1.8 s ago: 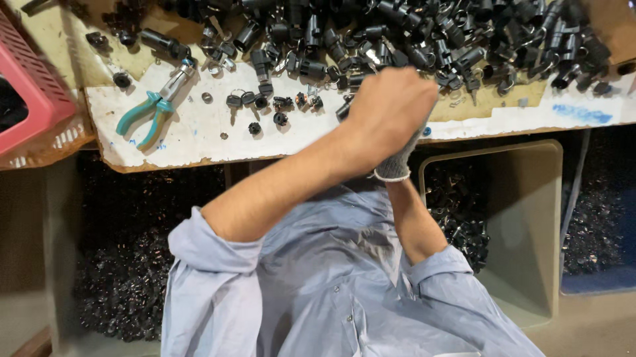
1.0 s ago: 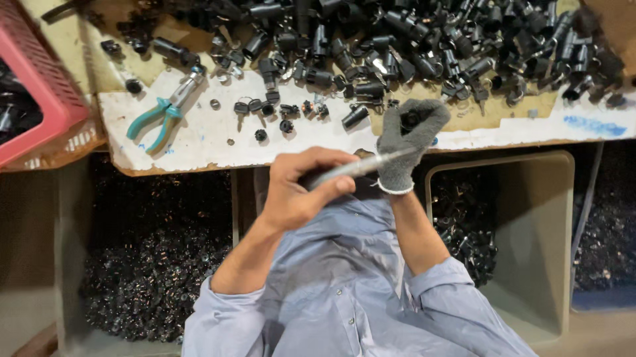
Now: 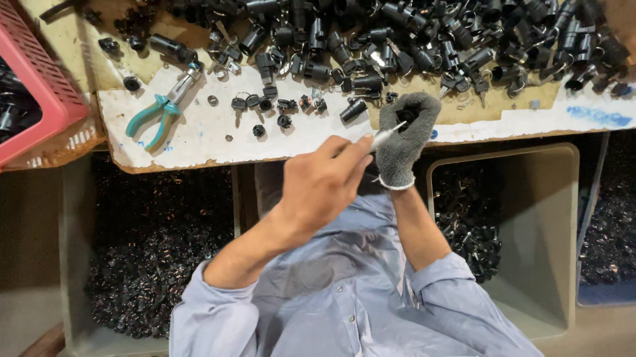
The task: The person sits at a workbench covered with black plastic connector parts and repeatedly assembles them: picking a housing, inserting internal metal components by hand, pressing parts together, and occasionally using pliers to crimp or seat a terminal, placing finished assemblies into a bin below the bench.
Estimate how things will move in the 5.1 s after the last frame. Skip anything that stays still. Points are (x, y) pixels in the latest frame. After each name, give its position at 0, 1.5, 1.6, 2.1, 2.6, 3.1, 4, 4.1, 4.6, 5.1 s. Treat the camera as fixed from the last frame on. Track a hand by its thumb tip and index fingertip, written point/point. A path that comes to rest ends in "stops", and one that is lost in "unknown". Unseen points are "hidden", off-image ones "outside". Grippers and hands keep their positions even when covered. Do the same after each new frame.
silver metal screwdriver: (374, 143) (400, 132) (400, 132) (402, 134) hidden hidden (341, 130) (342, 128) (385, 127) (390, 127)
left hand: (369, 161)/(371, 140) (400, 153)/(397, 137) (403, 140)/(401, 139) (396, 166)/(398, 130) (399, 140)/(394, 135) (421, 107)/(419, 107) (344, 134)/(340, 114) (347, 136)/(344, 111) (379, 152)/(386, 122) (384, 149)/(386, 124)
right hand: (387, 109)/(404, 103) (398, 135)/(386, 138) (392, 122)/(382, 124) (393, 136)/(388, 119) (394, 117)/(383, 116) (401, 104)/(414, 97) (408, 121)/(425, 108) (408, 122)/(424, 106) (390, 116)/(416, 101) (387, 123)/(388, 112)

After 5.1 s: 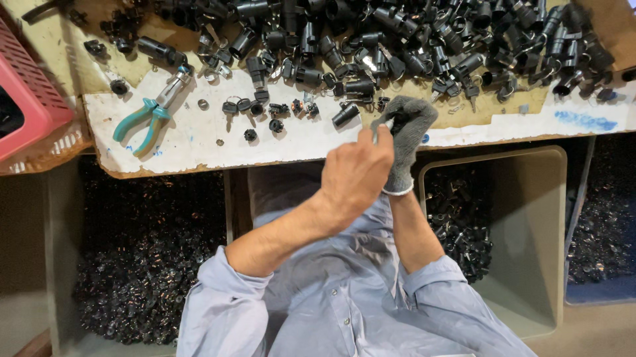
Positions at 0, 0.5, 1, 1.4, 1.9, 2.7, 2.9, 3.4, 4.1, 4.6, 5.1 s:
silver metal screwdriver: (382, 131) (387, 130) (393, 129) (390, 138) (392, 140) (402, 129) hidden hidden hidden (383, 120) hidden
black cylindrical lock housing: (399, 121) (402, 121) (405, 121) (405, 122) (403, 123) (408, 125) (408, 124) (409, 121) (407, 121) (406, 122) (413, 117)
left hand: (376, 153)/(378, 128) (403, 145)/(401, 143) (388, 149)/(393, 127) (383, 164)/(388, 130) (393, 152)/(390, 138) (406, 165)/(405, 164) (392, 137)/(389, 137) (381, 144)/(385, 130) (397, 142)/(399, 140) (385, 125)/(385, 112) (393, 133)/(393, 124)
right hand: (380, 126)/(380, 115) (380, 127)/(374, 121) (380, 123)/(372, 112) (386, 132)/(377, 118) (388, 144)/(382, 133) (378, 134)/(374, 128) (371, 116)/(369, 112) (383, 120)/(397, 99) (379, 127)/(380, 118) (387, 118)/(416, 107) (409, 117)/(416, 110)

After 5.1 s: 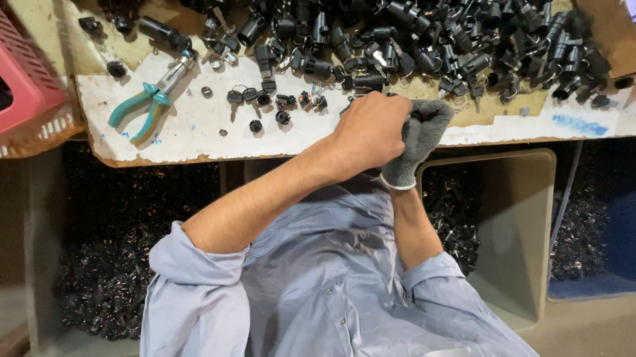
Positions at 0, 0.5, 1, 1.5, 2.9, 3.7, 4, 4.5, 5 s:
silver metal screwdriver: hidden hidden hidden (398, 129) (415, 136) (389, 135) (390, 135) (367, 130) (343, 125)
black cylindrical lock housing: (415, 116) (421, 113) (413, 112) (406, 111) (418, 113) (408, 114) (400, 118) (397, 123) (415, 115)
left hand: (397, 130)/(398, 121) (393, 127)/(400, 115) (398, 137)/(396, 136) (396, 144)/(399, 121) (381, 169)/(410, 129) (381, 157)/(391, 125) (385, 156)/(392, 124) (393, 148)/(395, 130) (337, 143)/(341, 123)
right hand: (411, 115)/(419, 109) (404, 114)/(409, 105) (371, 115)/(370, 109) (385, 128)/(389, 108) (407, 107)/(423, 100) (447, 129)/(419, 91) (406, 113)/(406, 97) (382, 117)/(374, 112) (430, 108)/(422, 102)

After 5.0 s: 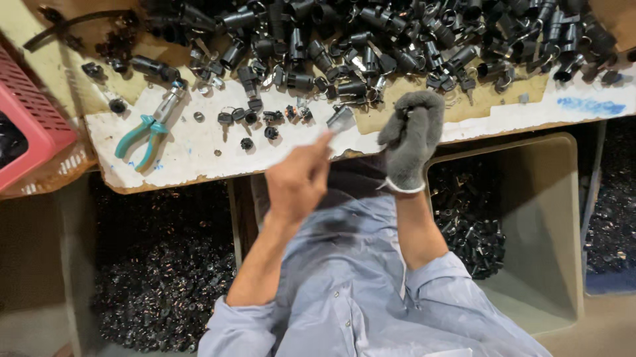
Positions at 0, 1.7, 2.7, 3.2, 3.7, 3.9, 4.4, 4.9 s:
silver metal screwdriver: (332, 133) (290, 132) (301, 112) (301, 111) (279, 120) (277, 117) (278, 101) (267, 116)
black cylindrical lock housing: (339, 117) (339, 117) (339, 117) (339, 117) (339, 117) (339, 117) (381, 100) (365, 114)
left hand: (329, 152)/(330, 132) (294, 123)/(286, 109) (300, 121)/(291, 106) (299, 121)/(288, 108) (286, 125)/(271, 111) (283, 122)/(268, 107) (283, 112)/(270, 93) (273, 119)/(258, 103)
right hand: (417, 107)/(411, 101) outside (346, 142)/(333, 111) (345, 230)/(388, 217) unknown

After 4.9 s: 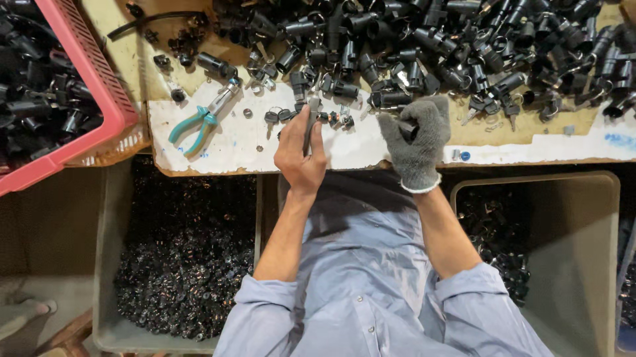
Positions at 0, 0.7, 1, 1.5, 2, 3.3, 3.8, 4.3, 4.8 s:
silver metal screwdriver: (311, 121) (320, 118) (375, 149) (397, 142) (398, 144) (400, 153) (405, 146) (411, 140) (337, 126)
black cylindrical lock housing: (407, 129) (411, 121) (414, 120) (414, 125) (413, 128) (405, 130) (409, 131) (422, 131) (467, 138)
left hand: (316, 124)/(304, 108) (324, 126)/(317, 108) (371, 164)/(372, 144) (392, 166)/(396, 145) (394, 166)/(396, 140) (400, 175)/(403, 143) (397, 130)/(395, 129) (410, 157)/(417, 138) (343, 131)/(340, 117)
right hand: (379, 117)/(407, 118) (391, 118)/(401, 110) (397, 119)/(407, 109) (400, 129)/(408, 112) (398, 131)/(408, 117) (394, 135)/(404, 126) (395, 124)/(409, 118) (414, 133)/(420, 119) (439, 118)/(455, 111)

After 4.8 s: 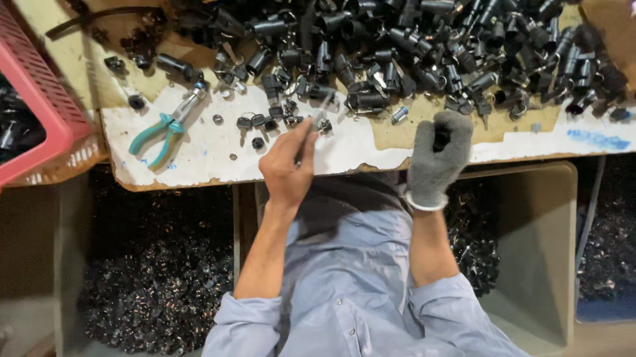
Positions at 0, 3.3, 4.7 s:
silver metal screwdriver: (312, 129) (276, 127) (265, 121)
left hand: (318, 134)/(314, 119) (282, 130)/(269, 115) (301, 121)/(297, 107)

